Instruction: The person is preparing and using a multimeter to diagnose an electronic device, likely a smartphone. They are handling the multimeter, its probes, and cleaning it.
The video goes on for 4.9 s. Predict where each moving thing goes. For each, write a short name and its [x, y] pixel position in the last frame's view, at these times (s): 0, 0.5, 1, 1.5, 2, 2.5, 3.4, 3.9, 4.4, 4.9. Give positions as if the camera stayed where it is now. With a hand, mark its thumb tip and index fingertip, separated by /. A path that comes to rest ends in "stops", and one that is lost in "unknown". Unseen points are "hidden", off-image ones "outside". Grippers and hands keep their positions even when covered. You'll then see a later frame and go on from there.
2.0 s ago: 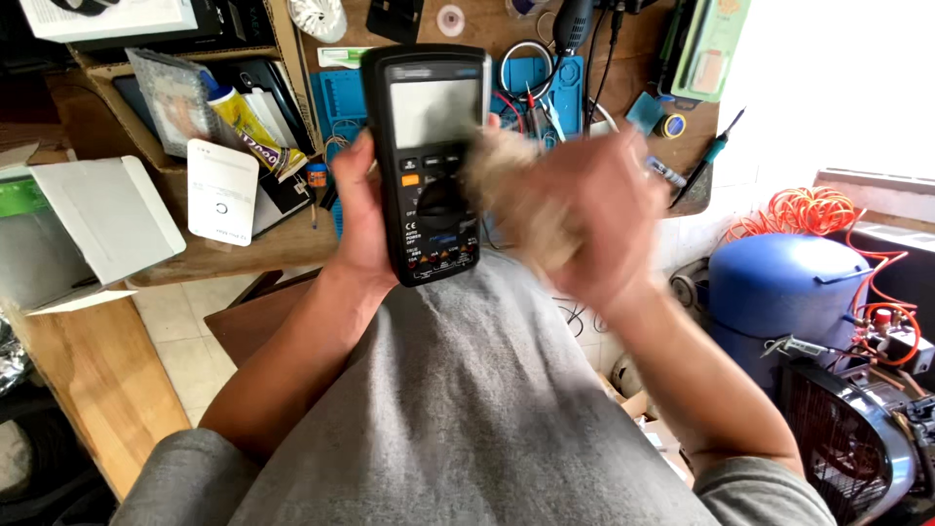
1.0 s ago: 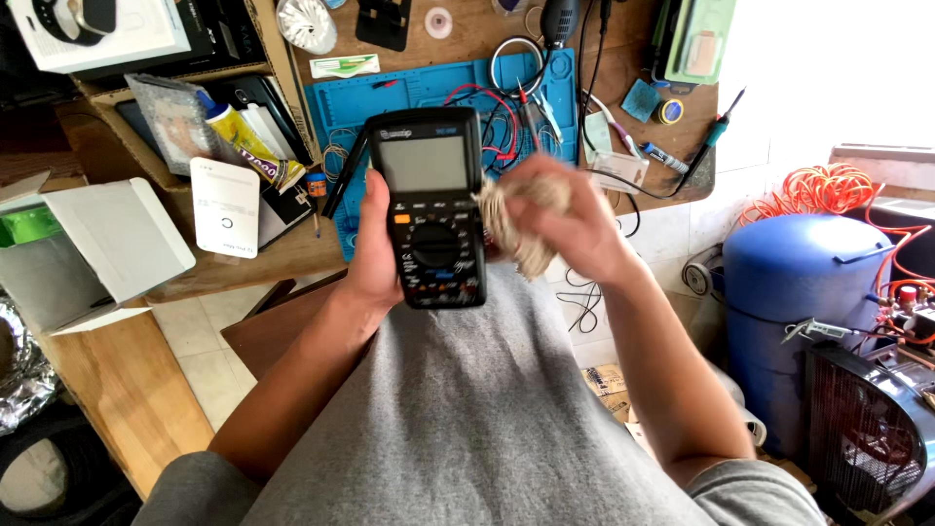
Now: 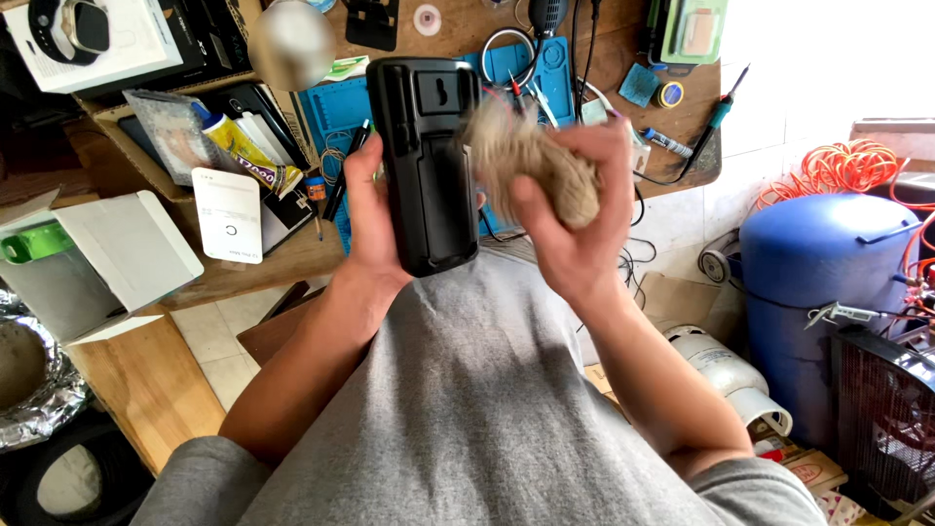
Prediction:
black digital multimeter: [428, 167] [438, 180] [409, 162] [403, 144] [429, 184] [385, 145] [424, 190] [370, 174] [412, 169] [380, 152]
beige knitted cloth: [538, 168] [557, 92] [432, 240] [412, 197] [637, 87] [505, 247] [481, 88] [505, 220] [455, 302] [477, 261]
left hand: [371, 129]/[456, 126] [387, 170]/[459, 156] [362, 168]/[437, 152] [368, 145]/[427, 149] [403, 164]/[444, 159] [326, 105]/[416, 95] [389, 243]/[423, 144] [293, 136]/[408, 118] [336, 129]/[405, 120] [326, 126]/[420, 113]
right hand: [497, 201]/[520, 164] [511, 141]/[532, 138] [478, 208]/[479, 214] [424, 234]/[417, 203] [547, 143]/[589, 83] [485, 262]/[481, 226] [423, 128]/[449, 84] [475, 160]/[459, 167] [430, 271]/[400, 222] [425, 262]/[456, 194]

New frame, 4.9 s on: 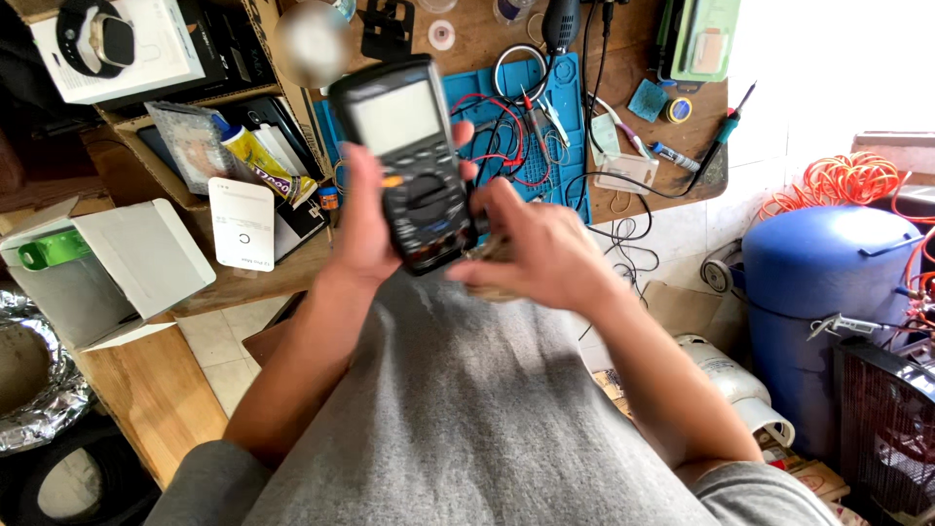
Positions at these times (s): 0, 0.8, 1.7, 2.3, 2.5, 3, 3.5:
black digital multimeter: [408, 165] [378, 155] [346, 225] [341, 228] [344, 220] [409, 202] [510, 232]
beige knitted cloth: [492, 270] [534, 239] [475, 183] [458, 40] [450, 41] stops
left hand: [358, 141]/[446, 128] [296, 131]/[425, 115] [272, 197]/[373, 187] [274, 207]/[359, 186] [273, 198]/[364, 175] [420, 221]/[392, 185] [490, 216]/[515, 197]
right hand: [448, 273]/[478, 206] [550, 243]/[535, 213] [476, 153]/[464, 160] [479, 7]/[479, 23] [485, 46]/[478, 66] [424, 280]/[438, 214] [531, 260]/[523, 221]

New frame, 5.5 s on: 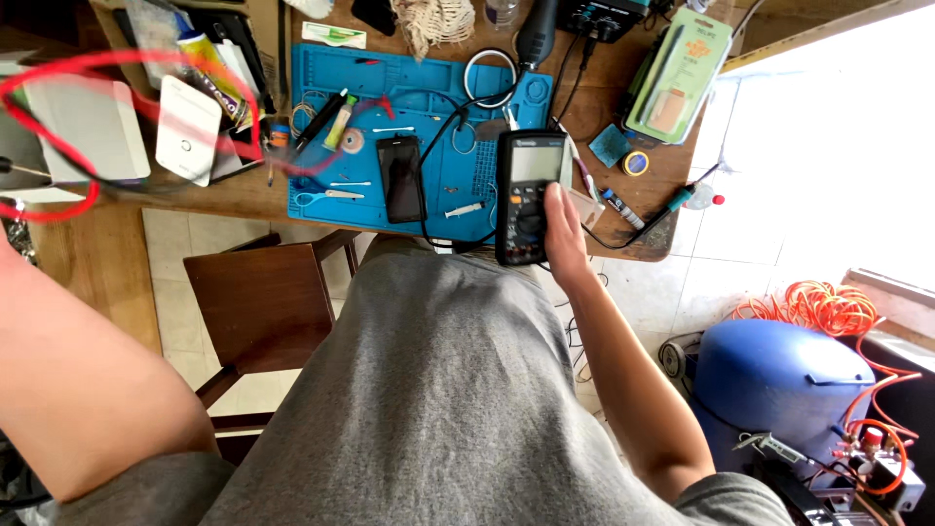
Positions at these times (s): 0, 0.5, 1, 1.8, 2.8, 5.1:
black digital multimeter: [529, 196] [474, 169] [409, 104] [398, 101] stops
red test lead with probe: hidden hidden hidden [52, 12] [373, 164] hidden
black test lead with probe: hidden hidden hidden [149, 139] [397, 75] [398, 126]
right hand: [540, 183]/[536, 182] [456, 164]/[475, 168] [390, 99]/[418, 118] [223, 144]/[272, 74] [388, 5]/[356, 38] [367, 127]/[359, 115]

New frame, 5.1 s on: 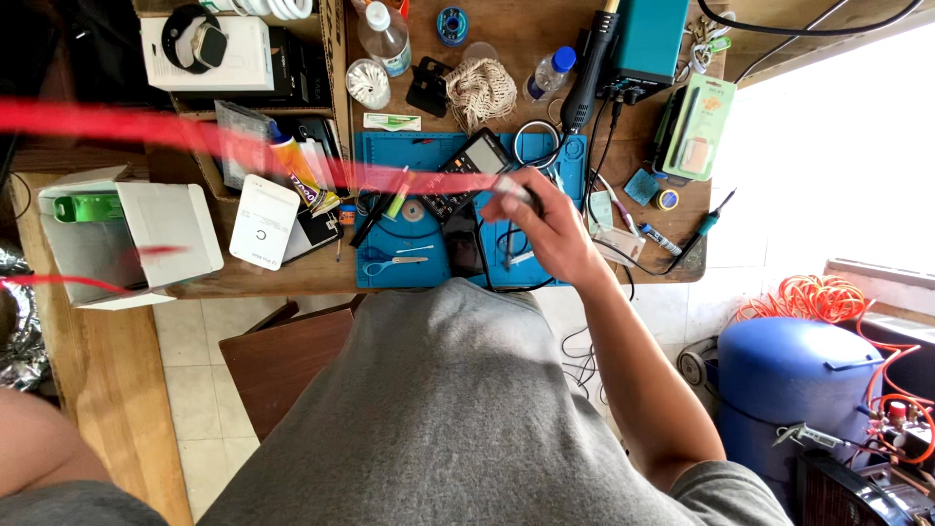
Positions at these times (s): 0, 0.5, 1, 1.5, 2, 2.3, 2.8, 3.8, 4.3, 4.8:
red test lead with probe: hidden hidden [455, 318] [429, 275] [468, 238] [425, 172] [428, 219] [532, 221] [545, 227] [540, 226]
black test lead with probe: [514, 197] [532, 221] stops
right hand: [498, 203]/[487, 193] [499, 230]/[506, 209] [485, 184]/[350, 212] [550, 126]/[520, 154] [416, 288]/[438, 282] [444, 288]/[467, 299] [483, 269]/[469, 260] [546, 227]/[523, 246] [554, 232]/[533, 252] [552, 234]/[530, 253]

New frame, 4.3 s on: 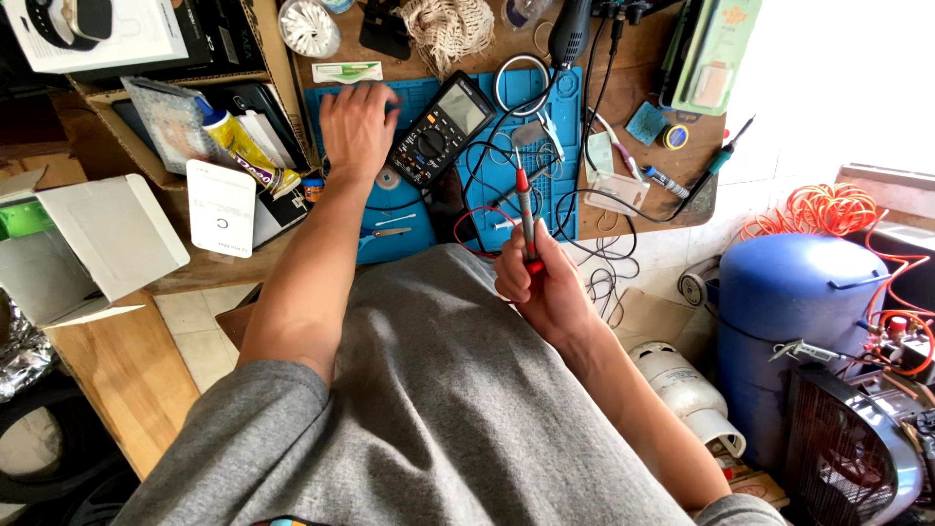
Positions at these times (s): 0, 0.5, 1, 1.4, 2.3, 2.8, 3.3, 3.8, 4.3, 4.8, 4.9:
red test lead with probe: [527, 219] [522, 221] [481, 230] [468, 251] [461, 253] [468, 244] [509, 188] [607, 246] [557, 224] [532, 258] [538, 258]
small red probe cap: hidden hidden [416, 158] [426, 200] [431, 220] [442, 199] [521, 101] [558, 145] [586, 179] [509, 206] [525, 202]
left hand: [395, 111]/[389, 100] [388, 101]/[381, 83] [396, 154]/[407, 141] [407, 179]/[422, 181] [428, 216]/[416, 201] [434, 200]/[435, 191] [500, 263]/[476, 199] [409, 244]/[403, 232] [492, 305]/[470, 290] [533, 312]/[515, 290] [536, 333]/[525, 302]
right hand: [539, 224]/[516, 250] [536, 229]/[512, 253] [500, 246]/[479, 251] [482, 270]/[469, 268] [468, 271]/[468, 267] [492, 242]/[460, 271] [522, 204]/[485, 186] outside [582, 237]/[560, 233] [520, 269]/[524, 254] [518, 273]/[526, 271]

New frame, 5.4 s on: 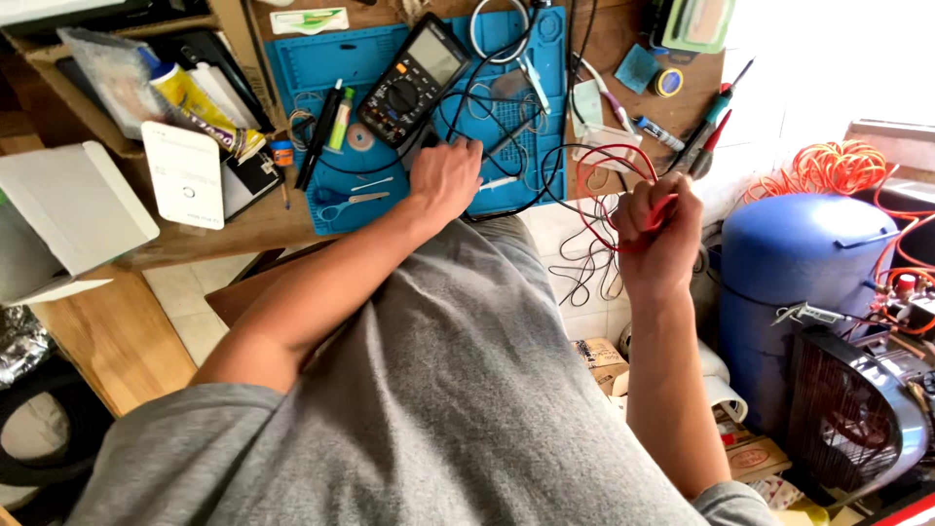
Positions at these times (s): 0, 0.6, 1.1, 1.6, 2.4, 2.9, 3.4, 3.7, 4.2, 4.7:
red test lead with probe: [675, 190] [656, 164] [528, 84] [524, 95] stops
black test lead with probe: [504, 140] [503, 157] [374, 271] [339, 251] [486, 254] [490, 248] [498, 260] [510, 250] [375, 223] [374, 228]
small red probe cap: [725, 118] [683, 105] [515, 29] [507, 43] stops
small black probe cap: [346, 47] [346, 47] [346, 47] [346, 47] [346, 47] hidden hidden hidden [312, 172] [330, 170]
left hand: [479, 180]/[470, 161] [478, 173]/[476, 164] [360, 282]/[360, 261] [316, 235]/[353, 223] [321, 67]/[314, 52] [339, 61]/[340, 35] [334, 46]/[340, 29] [310, 11]/outside [292, 170]/[302, 156] [309, 170]/[320, 155]
right hand: [685, 178]/[661, 207] [645, 160]/[630, 184] [506, 110]/[521, 112] [441, 189]/[444, 161] [489, 235]/[487, 285] [491, 235]/[492, 279] [499, 248]/[494, 284] [512, 234]/[489, 262] [377, 238]/[369, 237] [374, 242]/[366, 242]

